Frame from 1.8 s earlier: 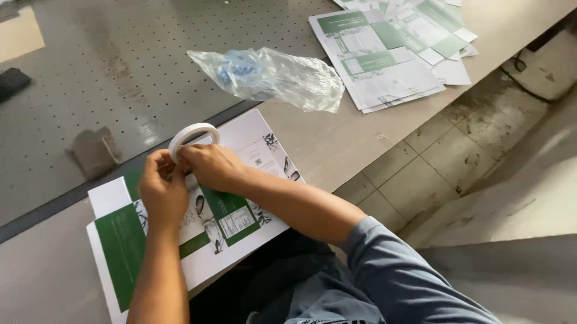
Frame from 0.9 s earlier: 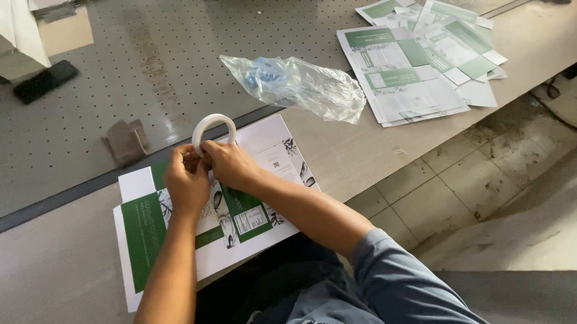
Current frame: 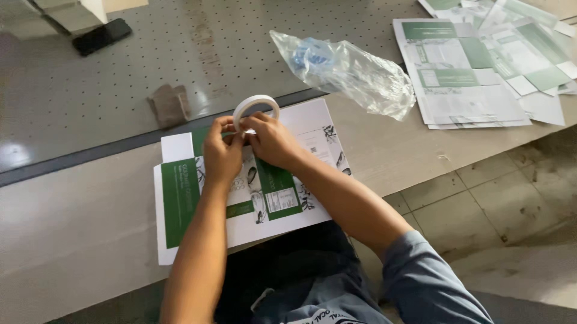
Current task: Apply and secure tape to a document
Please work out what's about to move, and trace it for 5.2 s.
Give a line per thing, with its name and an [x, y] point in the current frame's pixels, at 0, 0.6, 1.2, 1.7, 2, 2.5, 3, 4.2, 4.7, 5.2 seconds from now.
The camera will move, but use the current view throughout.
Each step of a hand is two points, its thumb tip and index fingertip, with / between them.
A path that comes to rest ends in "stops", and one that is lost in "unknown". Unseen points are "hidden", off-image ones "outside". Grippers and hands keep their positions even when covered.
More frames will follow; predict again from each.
white tape roll: [256, 115] [256, 114] [258, 112] [258, 113] [258, 113] [257, 112] [255, 115] [254, 109] [241, 107] [241, 107]
left hand: [240, 135]/[238, 122] [240, 133]/[240, 120] [242, 134]/[240, 118] [245, 132]/[239, 123] [243, 133]/[237, 125] [244, 132]/[238, 126] [238, 133]/[234, 124] [241, 133]/[237, 126] [229, 128]/[223, 119] [234, 127]/[226, 120]
right hand: [248, 135]/[241, 127] [250, 136]/[244, 127] [248, 128]/[240, 122] [246, 128]/[242, 120] [247, 126]/[244, 123] [248, 127]/[249, 125] [249, 130]/[241, 121] [250, 129]/[246, 126] [256, 118]/[249, 116] [242, 139]/[237, 123]

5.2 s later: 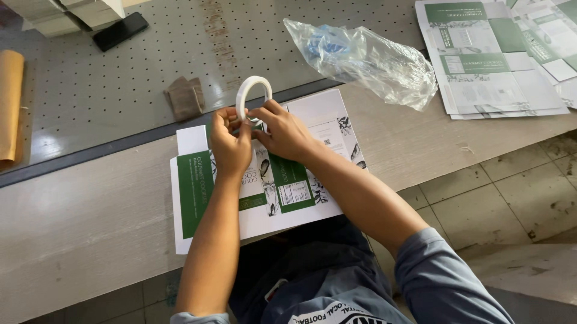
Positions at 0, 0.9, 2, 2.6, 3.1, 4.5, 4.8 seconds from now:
white tape roll: [253, 100] [250, 108] [258, 115] stops
left hand: [247, 120]/[239, 113] [238, 119]/[235, 107] [243, 130]/[248, 115] [248, 133]/[250, 116] [255, 131]/[251, 113] [244, 137]/[248, 115] [242, 137]/[247, 117]
right hand: [255, 132]/[250, 116] [261, 125]/[259, 112] [262, 135]/[262, 121] [265, 133]/[268, 122] stops

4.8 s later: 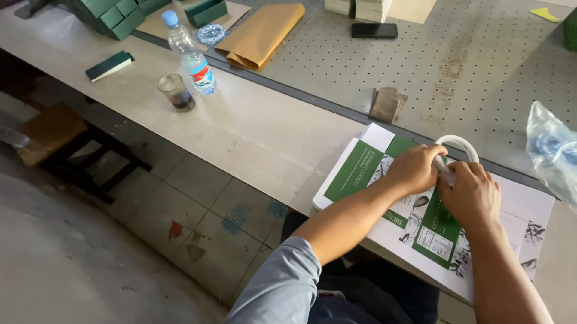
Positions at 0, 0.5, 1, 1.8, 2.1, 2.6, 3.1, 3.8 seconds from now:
white tape roll: [455, 157] [455, 157] [455, 157] [456, 157] [455, 158] [452, 158] [463, 153] [447, 141]
left hand: [429, 165]/[445, 153] [432, 164]/[445, 153] [432, 162]/[445, 152] [435, 160]/[446, 153] [435, 159]/[445, 152] [434, 166]/[449, 153] [433, 159]/[445, 150] [448, 165]/[443, 156]
right hand: [443, 179]/[450, 170] [442, 178]/[450, 169] [442, 178]/[449, 168] [443, 177]/[450, 168] [442, 177]/[450, 168] [446, 175]/[455, 172] [469, 167]/[480, 148] [462, 162]/[472, 148]

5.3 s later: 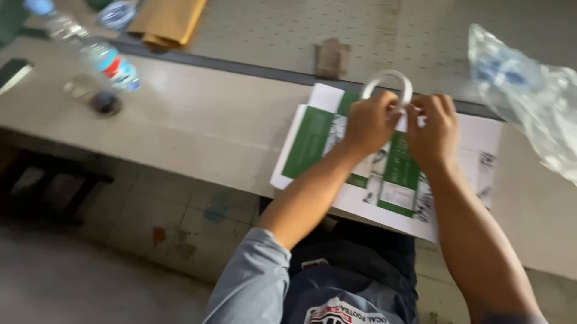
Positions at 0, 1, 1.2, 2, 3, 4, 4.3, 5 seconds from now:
left hand: [402, 114]/[397, 103] [402, 112]/[409, 92] [402, 111]/[410, 90] [402, 111]/[411, 90] [403, 111]/[403, 94] stops
right hand: [411, 104]/[414, 105] [419, 106]/[414, 102] [419, 102]/[414, 97] [417, 104]/[414, 95] [418, 104]/[416, 93] [415, 105]/[419, 89] [415, 105]/[415, 92] [413, 107]/[415, 95]

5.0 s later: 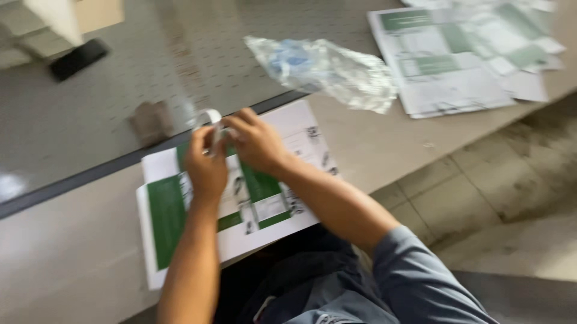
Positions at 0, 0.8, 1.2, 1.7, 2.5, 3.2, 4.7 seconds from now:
white tape roll: [206, 131] [209, 133] [208, 133] [210, 134] [199, 140] [216, 147] [226, 150]
left hand: [224, 139]/[215, 130] [224, 139]/[213, 131] [221, 139]/[211, 133] [224, 139]/[215, 133] [212, 142]/[211, 148] [220, 153]/[212, 164] [215, 157]/[217, 166]
right hand: [229, 133]/[221, 124] [228, 135]/[217, 120] [228, 135]/[221, 123] [227, 137]/[222, 115] [229, 133]/[223, 132] [237, 142]/[218, 132] [233, 141]/[226, 130]

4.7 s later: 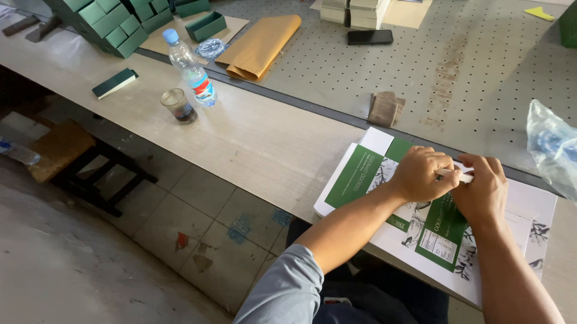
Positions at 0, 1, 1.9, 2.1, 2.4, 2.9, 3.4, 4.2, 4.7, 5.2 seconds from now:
left hand: [456, 173]/[443, 179] [468, 175]/[436, 179] [454, 162]/[458, 142] [441, 156]/[449, 143] [439, 154]/[446, 143] [442, 155]/[452, 141] [443, 152]/[446, 147] [441, 153]/[449, 144] [440, 154]/[442, 147] [439, 154]/[444, 142]
right hand: [458, 172]/[459, 159] [457, 174]/[458, 160] [476, 166]/[474, 158] [469, 165]/[473, 158] [458, 166]/[466, 155] stops

